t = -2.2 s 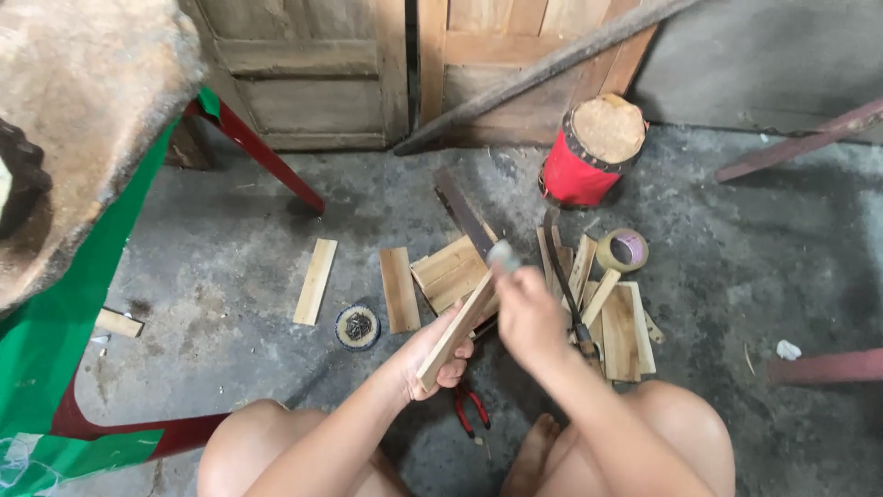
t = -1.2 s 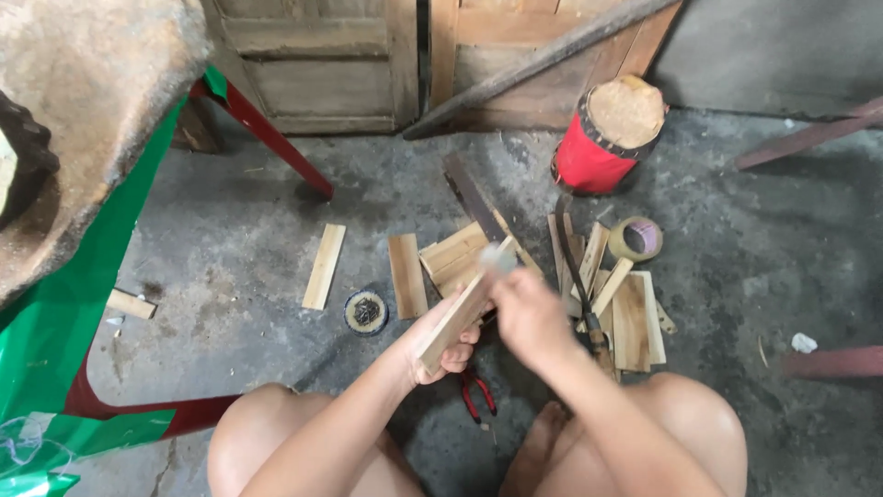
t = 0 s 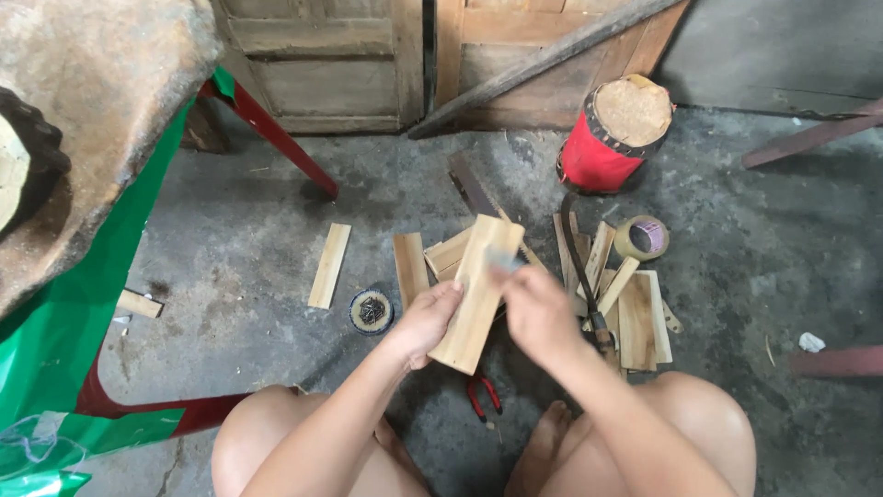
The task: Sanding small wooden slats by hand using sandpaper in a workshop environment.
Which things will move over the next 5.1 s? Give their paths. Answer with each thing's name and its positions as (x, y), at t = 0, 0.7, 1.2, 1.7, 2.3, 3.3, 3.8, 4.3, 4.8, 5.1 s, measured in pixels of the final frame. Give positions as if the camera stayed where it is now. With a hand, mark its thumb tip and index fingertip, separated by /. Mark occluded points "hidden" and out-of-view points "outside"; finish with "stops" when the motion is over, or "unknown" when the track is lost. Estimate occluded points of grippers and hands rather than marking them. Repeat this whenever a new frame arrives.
pale wooden slat: (476, 294) (461, 293) (475, 305) (475, 309) (461, 294) (464, 293) (471, 301) (436, 257) (470, 274) (439, 249)
maroon sandpaper piece: (501, 261) (469, 295) (523, 249) (526, 248) (481, 292) (496, 283) (509, 279) (565, 271) (567, 250) (597, 242)
left hand: (462, 284)/(475, 290) (449, 282)/(463, 294) (465, 291)/(479, 304) (466, 294)/(477, 305) (452, 285)/(464, 295) (456, 281)/(468, 293) (463, 294)/(474, 305) (425, 258)/(453, 259) (469, 280)/(489, 280) (426, 262)/(433, 265)
right hand: (502, 288)/(499, 289) (519, 284)/(514, 282) (526, 278)/(521, 279) (524, 283)/(523, 284) (494, 316)/(492, 320) (489, 315)/(486, 315) (515, 318)/(504, 305) (574, 279)/(565, 287) (560, 266)/(553, 266) (605, 258)/(594, 252)

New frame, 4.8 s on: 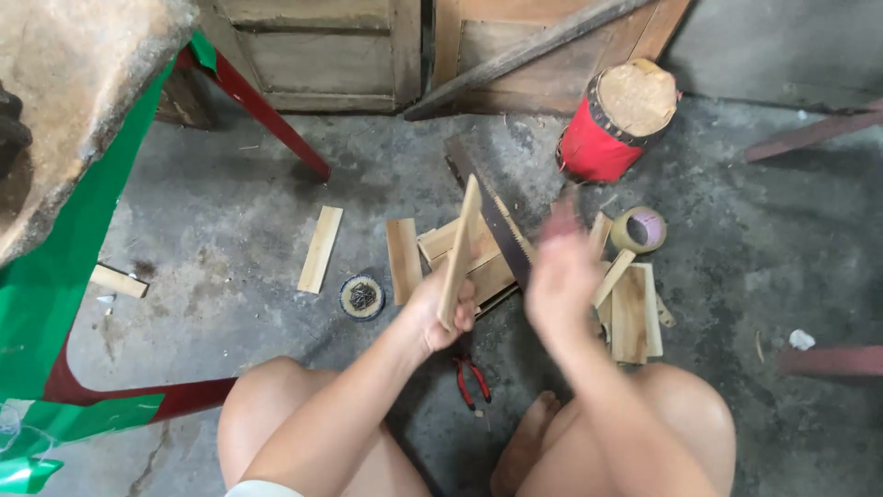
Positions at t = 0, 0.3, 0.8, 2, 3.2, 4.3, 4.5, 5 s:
pale wooden slat: (459, 251) (428, 225) (416, 203) (534, 205) (512, 203) (504, 221) stops
maroon sandpaper piece: (560, 228) (591, 220) (570, 269) (557, 285) (542, 295) (520, 317) stops
brownish wooden slat: (404, 260) (404, 260) hidden (398, 237) (469, 200) (466, 218) stops
left hand: (458, 257)/(479, 257) (414, 238)/(422, 242) (411, 225)/(411, 215) (429, 247)/(424, 241) (470, 238)/(481, 230) (474, 274)/(477, 246) (477, 271)/(480, 244) (482, 273)/(486, 246)
right hand: (551, 244)/(545, 244) (599, 236)/(588, 230) (589, 269)/(576, 238) (559, 243)/(556, 238) (519, 252)/(514, 241) (512, 268)/(508, 256) stops

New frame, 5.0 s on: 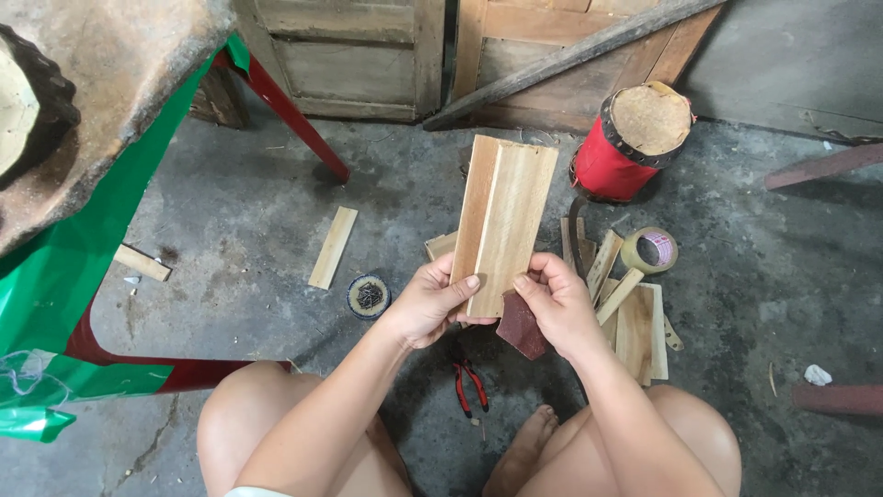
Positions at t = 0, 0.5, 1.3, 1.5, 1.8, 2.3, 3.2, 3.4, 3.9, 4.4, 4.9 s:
pale wooden slat: (512, 231) (516, 233) (564, 208) (539, 206) (475, 232) (398, 292) (495, 268) (501, 275) (485, 286) stops
maroon sandpaper piece: (521, 326) (527, 328) (564, 295) (541, 288) (490, 309) (648, 348) (643, 338) (589, 341) (572, 355) (562, 354) (559, 348)
brownish wooden slat: (472, 222) (480, 223) (334, 234) stops
wide dark-grained wooden slat: hidden hidden hidden hidden hidden (639, 331) (616, 253) (554, 272) (531, 287) (521, 290) (517, 285)
left hand: (481, 280)/(488, 255) (483, 276)/(489, 255) (318, 250)/(312, 249) (337, 233)/(328, 229) (467, 238)/(475, 233) (394, 288)/(400, 285) (489, 295)/(501, 259) (493, 303)/(504, 268) (484, 312)/(499, 280) (490, 342)/(502, 284) (493, 339)/(501, 280)
right hand: (515, 274)/(513, 264) (516, 277)/(515, 268) (560, 248)/(559, 246) (533, 245)/(531, 241) (484, 268)/(487, 261) (654, 315)/(654, 324) (621, 288)/(611, 268) (569, 308)/(555, 293) (542, 311)/(529, 293) (535, 310)/(520, 293) (533, 305)/(518, 288)

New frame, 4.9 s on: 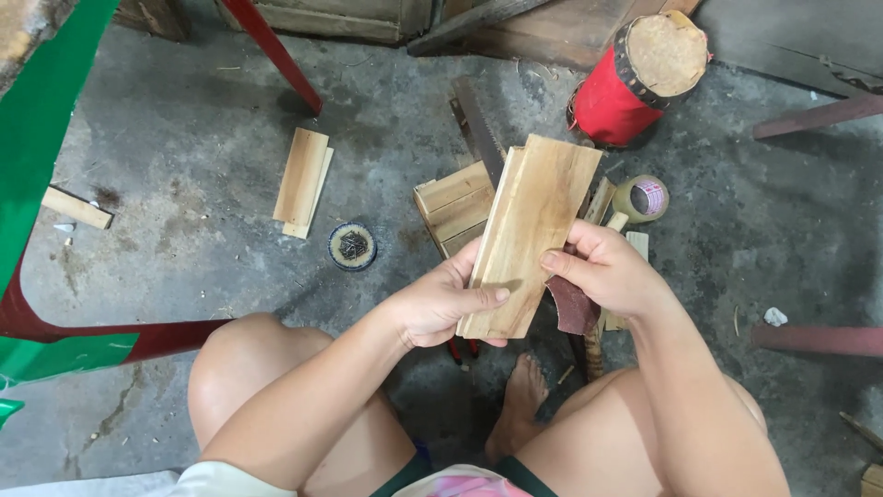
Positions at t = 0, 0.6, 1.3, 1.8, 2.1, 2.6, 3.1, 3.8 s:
pale wooden slat: (497, 235) (491, 233) (491, 234) (503, 222) (501, 220) (544, 201) (537, 204) (467, 231)
maroon sandpaper piece: (573, 304) (565, 304) (560, 304) (550, 301) (526, 291) (584, 274) (588, 273) (506, 291)
wide dark-grained wooden slat: (533, 237) (525, 240) (523, 242) (519, 217) (507, 192) (549, 157) (541, 160) (484, 191)
left hand: (512, 297)/(517, 232) (506, 302)/(507, 232) (502, 291)/(504, 224) (477, 275)/(495, 216) (479, 252)/(505, 219) (403, 203)/(414, 172) (438, 216)/(433, 182) (480, 272)/(480, 177)
right hand: (546, 258)/(529, 241) (536, 255)/(522, 240) (531, 258)/(522, 247) (528, 245)/(530, 218) (519, 217)/(521, 202) (600, 198)/(599, 165) (602, 195)/(559, 162) (482, 228)/(491, 210)

